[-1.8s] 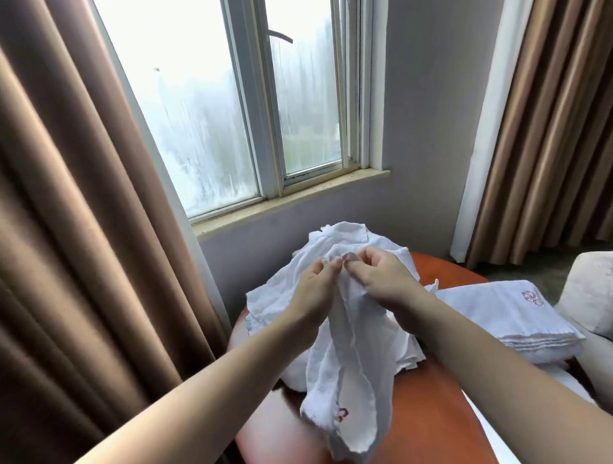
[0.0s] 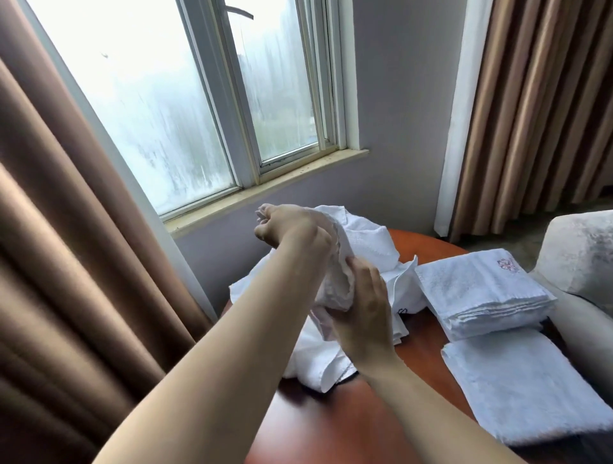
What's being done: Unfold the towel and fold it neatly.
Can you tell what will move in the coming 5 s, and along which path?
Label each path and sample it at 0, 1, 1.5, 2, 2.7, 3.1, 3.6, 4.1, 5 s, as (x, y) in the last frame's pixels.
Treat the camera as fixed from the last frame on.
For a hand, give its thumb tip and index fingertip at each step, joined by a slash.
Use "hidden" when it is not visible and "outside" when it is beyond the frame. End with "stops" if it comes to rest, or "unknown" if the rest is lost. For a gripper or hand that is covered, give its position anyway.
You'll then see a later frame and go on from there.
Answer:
white towel with red logo: (335, 268) (337, 315) (347, 318) (348, 287) (361, 414) (370, 411) (383, 420) (377, 420) (382, 426)
left hand: (271, 208)/(279, 217) (291, 226)/(271, 244) (301, 246)/(293, 236) (295, 244)/(283, 241) (311, 408)/(309, 399) (343, 453)/(330, 423) (347, 444)/(345, 418) (335, 391)/(342, 392) (351, 412)/(367, 417)
right hand: (315, 292)/(342, 256) (392, 229)/(395, 236) (364, 267)/(382, 237) (386, 246)/(399, 234) (392, 428)/(394, 396) (410, 421)/(409, 413) (416, 425)/(415, 411) (420, 424)/(418, 418) (400, 409)/(394, 377)

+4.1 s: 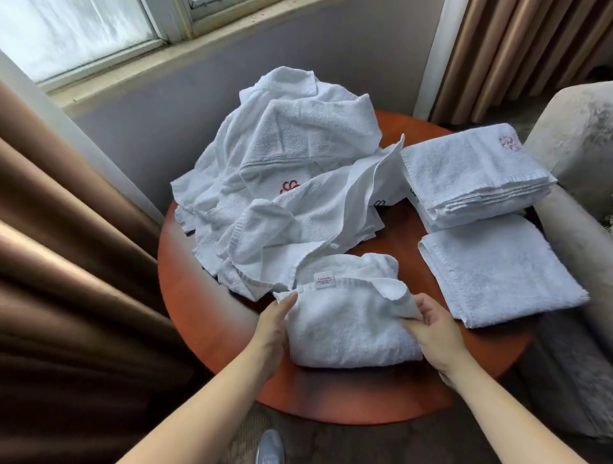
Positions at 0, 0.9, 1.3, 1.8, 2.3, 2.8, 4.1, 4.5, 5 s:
white towel with red logo: (349, 318) (354, 323) (354, 315) (359, 310) (358, 296) (357, 312) (360, 304) stops
left hand: (303, 294)/(311, 293) (321, 313)/(338, 316) (298, 286)/(297, 290) (331, 316)/(308, 276) (312, 276)/(282, 251) (321, 350)/(316, 322) (352, 303)/(334, 272) (363, 307)/(352, 277) (363, 313)/(351, 279)
right hand: (395, 318)/(394, 314) (375, 305)/(369, 274) (378, 280)/(381, 275) (373, 288)/(367, 274) (396, 259)/(405, 251) (397, 356)/(389, 333) (369, 299)/(378, 270) (367, 289)/(374, 264) (388, 301)/(403, 280)

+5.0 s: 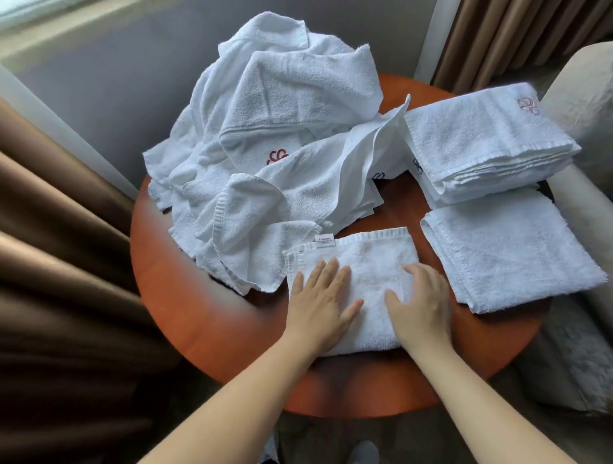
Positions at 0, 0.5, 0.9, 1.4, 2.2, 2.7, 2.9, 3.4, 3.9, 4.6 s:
white towel with red logo: (362, 290) (361, 290) (353, 309) (367, 300) (368, 306) (365, 309) (370, 303) (469, 254) (525, 241) (504, 235)
left hand: (360, 299)/(347, 260) (354, 322)/(336, 286) (322, 283)/(310, 279) (351, 324)/(343, 335) (346, 282)/(314, 257) (340, 284)/(335, 287) (347, 289)/(348, 288) (436, 274)/(432, 238) (515, 251)/(502, 232) (519, 236)/(484, 206)
right hand: (388, 285)/(404, 261) (394, 312)/(408, 299) (385, 290)/(409, 304) (396, 282)/(423, 266) (411, 288)/(455, 293) (388, 311)/(389, 312) (395, 308)/(390, 298) (524, 243)/(518, 222) (572, 225)/(563, 214) (537, 219)/(557, 192)

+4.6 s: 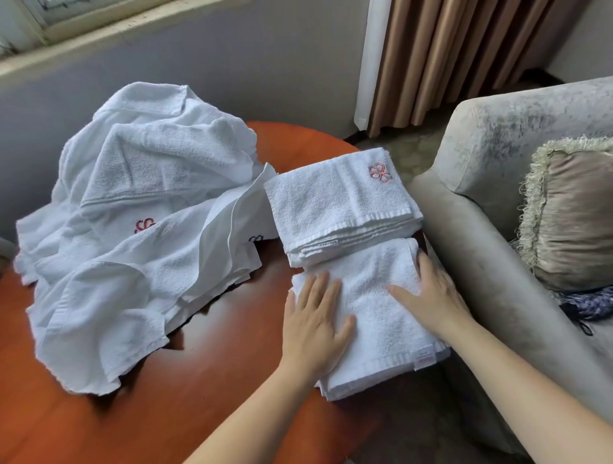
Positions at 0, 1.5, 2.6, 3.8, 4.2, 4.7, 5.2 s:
white towel with dark logo: (168, 258) (169, 257) (143, 249) (84, 256) (87, 257) (67, 230) (6, 213)
left hand: (355, 313)/(338, 274) (110, 309)/(116, 284) (151, 224)/(160, 209) (93, 220)/(110, 188) (123, 255)/(120, 207) (42, 210)/(74, 185) outside
right hand: (387, 287)/(412, 255) (201, 231)/(243, 233) (124, 264)/(138, 258) (95, 198)/(95, 216) (83, 201)/(98, 227) (27, 131)/(78, 157) outside

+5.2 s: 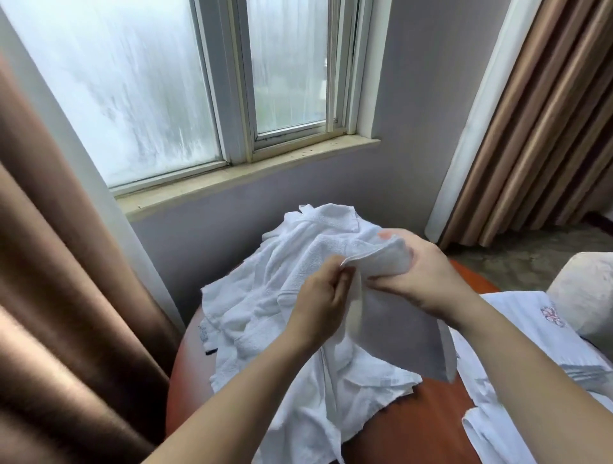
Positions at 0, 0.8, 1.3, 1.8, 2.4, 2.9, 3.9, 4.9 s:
white towel with dark logo: (369, 325) (354, 316) (359, 359) (376, 354) (389, 362) (396, 374) (404, 367) (382, 382)
left hand: (351, 268)/(355, 281) (309, 298)/(319, 294) (344, 279)/(352, 273) (306, 330)/(309, 327) (282, 344)/(303, 329) (370, 362)/(361, 318) (337, 342)/(318, 351) (327, 351)/(322, 343)
right hand: (363, 281)/(366, 243) (407, 250)/(416, 259) (351, 298)/(370, 301) (391, 276)/(417, 292) (407, 294)/(432, 306) (390, 317)/(405, 324) (420, 309)/(432, 318) (374, 327)/(388, 331)

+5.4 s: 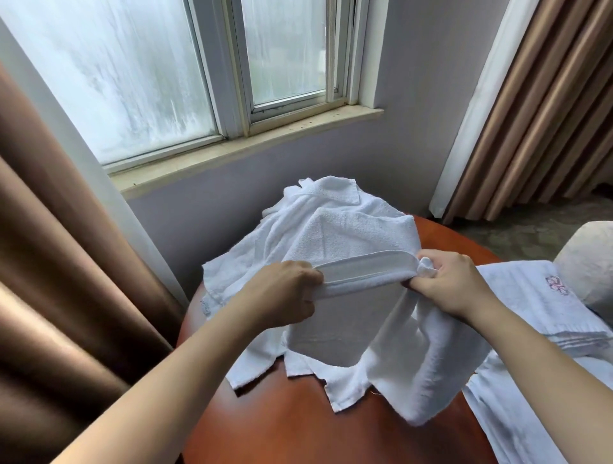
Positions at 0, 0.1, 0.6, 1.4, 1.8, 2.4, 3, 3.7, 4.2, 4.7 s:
white towel with dark logo: (388, 330) (392, 330) (396, 332) (387, 329) (378, 349) (379, 342) (371, 339) (371, 318) (358, 338) (360, 347)
left hand: (306, 300)/(306, 293) (306, 306)/(294, 301) (314, 299)/(320, 297) (348, 292)/(338, 284) (359, 324)/(355, 311) (337, 295)/(345, 278) (348, 294)/(349, 293) (319, 252)/(306, 267) (348, 259)/(336, 279) (360, 267)/(363, 274)
right hand: (402, 277)/(424, 284) (405, 281)/(422, 286) (418, 285)/(434, 292) (403, 308)/(399, 266) (362, 319)/(364, 305) (370, 304)/(403, 307) (360, 294)/(387, 312) (407, 243)/(411, 255) (354, 267)/(360, 275) (356, 261)/(359, 274)

